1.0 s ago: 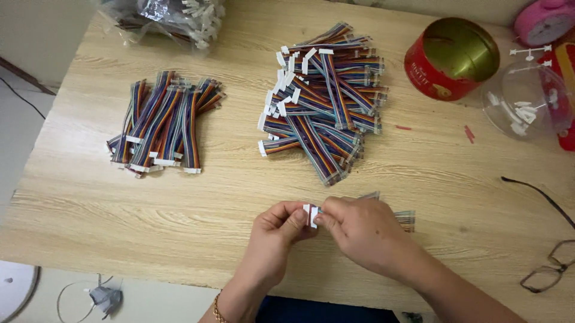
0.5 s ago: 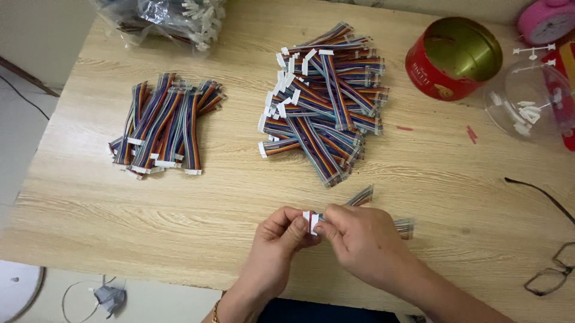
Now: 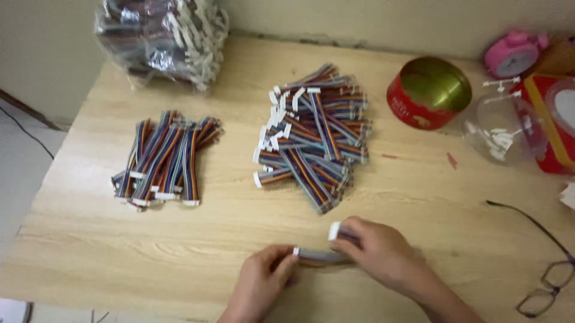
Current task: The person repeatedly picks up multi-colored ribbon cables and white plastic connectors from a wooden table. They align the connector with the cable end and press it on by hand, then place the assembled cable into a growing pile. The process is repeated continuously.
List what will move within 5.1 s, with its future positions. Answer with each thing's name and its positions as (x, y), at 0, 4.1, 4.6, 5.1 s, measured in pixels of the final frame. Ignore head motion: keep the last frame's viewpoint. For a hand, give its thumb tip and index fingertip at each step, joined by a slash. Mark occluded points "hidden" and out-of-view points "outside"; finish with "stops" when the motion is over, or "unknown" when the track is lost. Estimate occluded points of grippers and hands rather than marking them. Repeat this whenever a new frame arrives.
rainbow ribbon cable: (331, 257) (323, 268) stops
rainbow ribbon cable: (350, 236) (322, 212) (324, 224) (323, 225)
rainbow ribbon cable: (323, 126) hidden hidden (401, 144)
left hand: (296, 258)/(298, 255) (284, 221)/(295, 212) (283, 222)/(289, 209) (284, 225)/(290, 213)

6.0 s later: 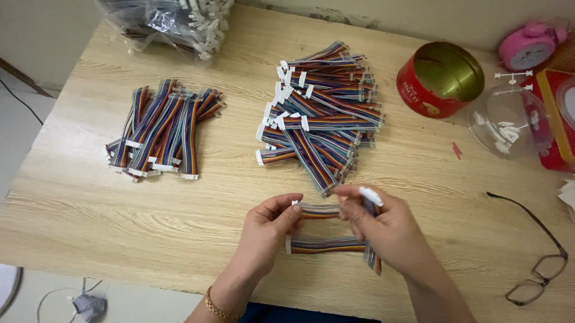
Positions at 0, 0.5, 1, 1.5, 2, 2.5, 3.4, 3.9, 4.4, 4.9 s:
rainbow ribbon cable: (328, 211) (317, 205) (367, 213) (369, 204) (368, 209) (376, 202) (371, 199) (372, 192) stops
rainbow ribbon cable: (372, 229) (344, 217) (333, 221) (337, 220) (333, 222) (341, 218) (331, 222) (324, 213) (335, 208) (340, 207)
small red plastic strip: hidden (324, 206) (318, 209) (313, 211) (315, 210) (317, 209) hidden hidden hidden hidden
left hand: (297, 207)/(302, 199) (304, 204)/(304, 190) (310, 209)/(304, 189) (303, 207)/(301, 192) (308, 209)/(303, 189) (307, 205)/(301, 188) (309, 205)/(300, 185) (307, 191)/(298, 177) (312, 189)/(305, 177) (314, 190)/(306, 175)
right hand: (348, 204)/(340, 190) (321, 217)/(323, 195) (315, 225)/(315, 194) (315, 223)/(313, 200) (314, 226)/(312, 198) (318, 220)/(317, 199) (319, 231)/(312, 195) (316, 221)/(309, 184) (317, 214)/(317, 184) (319, 211)/(314, 184)

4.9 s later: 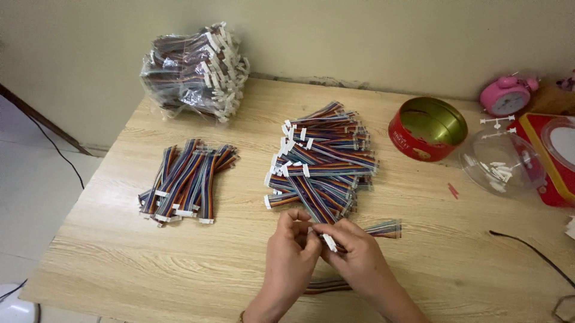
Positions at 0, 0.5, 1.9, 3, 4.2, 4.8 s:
rainbow ribbon cable: (372, 231) (372, 232) (406, 263) (409, 265) (399, 270) (398, 272)
rainbow ribbon cable: (341, 247) (341, 248) (362, 234) (329, 249) (351, 240) (349, 237)
left hand: (315, 231)/(308, 217) (314, 238)/(308, 220) (309, 244)/(313, 235) (312, 247)/(319, 241) stops
right hand: (321, 252)/(315, 226) (322, 251)/(315, 228) (323, 249)/(338, 250) (325, 252)/(333, 256) stops

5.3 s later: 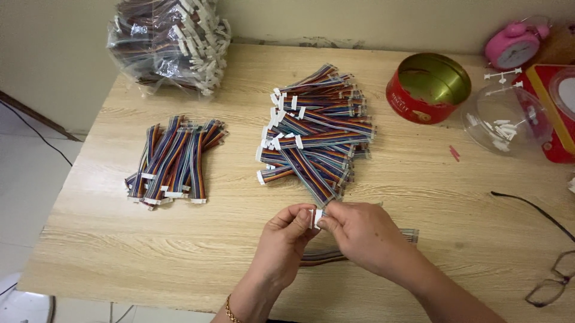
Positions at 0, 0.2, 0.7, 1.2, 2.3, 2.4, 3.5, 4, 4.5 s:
rainbow ribbon cable: (406, 235) (406, 234) (406, 233) (405, 232) (321, 227) (326, 236) (322, 243) stops
small red plastic strip: (455, 153) (455, 153) (455, 153) (455, 153) (455, 153) (455, 153) hidden (456, 144) (439, 166)
left hand: (304, 211)/(312, 210) (305, 214)/(314, 213) (308, 216)/(315, 215) (297, 207)/(305, 206) (294, 216)/(302, 213) (293, 223)/(296, 217) unknown
right hand: (321, 222)/(336, 227) (320, 226)/(331, 226) (318, 226)/(327, 225) (317, 220)/(332, 226) (329, 218)/(337, 220) (330, 218)/(337, 224) (420, 155)/(422, 151) (455, 144)/(467, 155) (435, 168)/(441, 169)

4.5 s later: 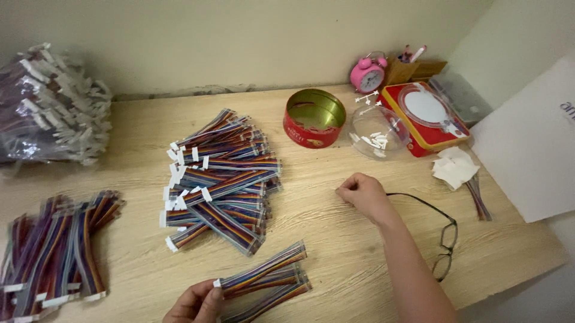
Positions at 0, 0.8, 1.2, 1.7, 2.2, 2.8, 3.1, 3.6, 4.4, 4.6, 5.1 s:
rainbow ribbon cable: hidden (257, 272) (241, 282) (246, 279) (266, 255) (301, 271) (298, 273) (298, 270) (272, 284) (259, 291) (256, 292)
small red plastic strip: (339, 190) (274, 256) (254, 275) (229, 301) outside hidden hidden hidden hidden outside outside
right hand: (337, 190)/(343, 189) (287, 242)/(279, 243) (257, 275)/(242, 268) (253, 288)/(246, 273) (236, 317)/(225, 286) outside/(218, 299) outside/(225, 299) (238, 322)/(223, 299) (233, 322)/(224, 295) (234, 319)/(227, 292) (236, 316)/(227, 289)

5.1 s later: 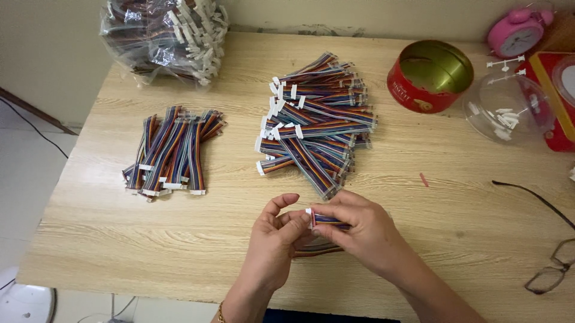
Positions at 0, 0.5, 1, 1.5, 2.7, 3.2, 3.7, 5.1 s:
rainbow ribbon cable: (337, 221) (393, 218) (385, 221) (381, 222) (321, 214) (321, 197) (381, 201) (388, 216)
rainbow ribbon cable: (335, 129) (335, 129) (335, 129) (335, 129) (309, 125) (343, 124) (325, 197) (335, 201)
left hand: (303, 215)/(295, 198) (305, 218)/(297, 196) (309, 217)/(296, 202) (304, 220)/(294, 205) (272, 213)/(265, 202) (271, 208)/(273, 197) (290, 223)/(292, 209) (284, 219)/(283, 201)
right hand: (318, 232)/(313, 209) (315, 236)/(312, 214) (317, 234)/(306, 213) (313, 234)/(305, 214) (310, 133)/(309, 122) (337, 132)/(336, 128) (298, 218)/(312, 216) (304, 224)/(319, 225)

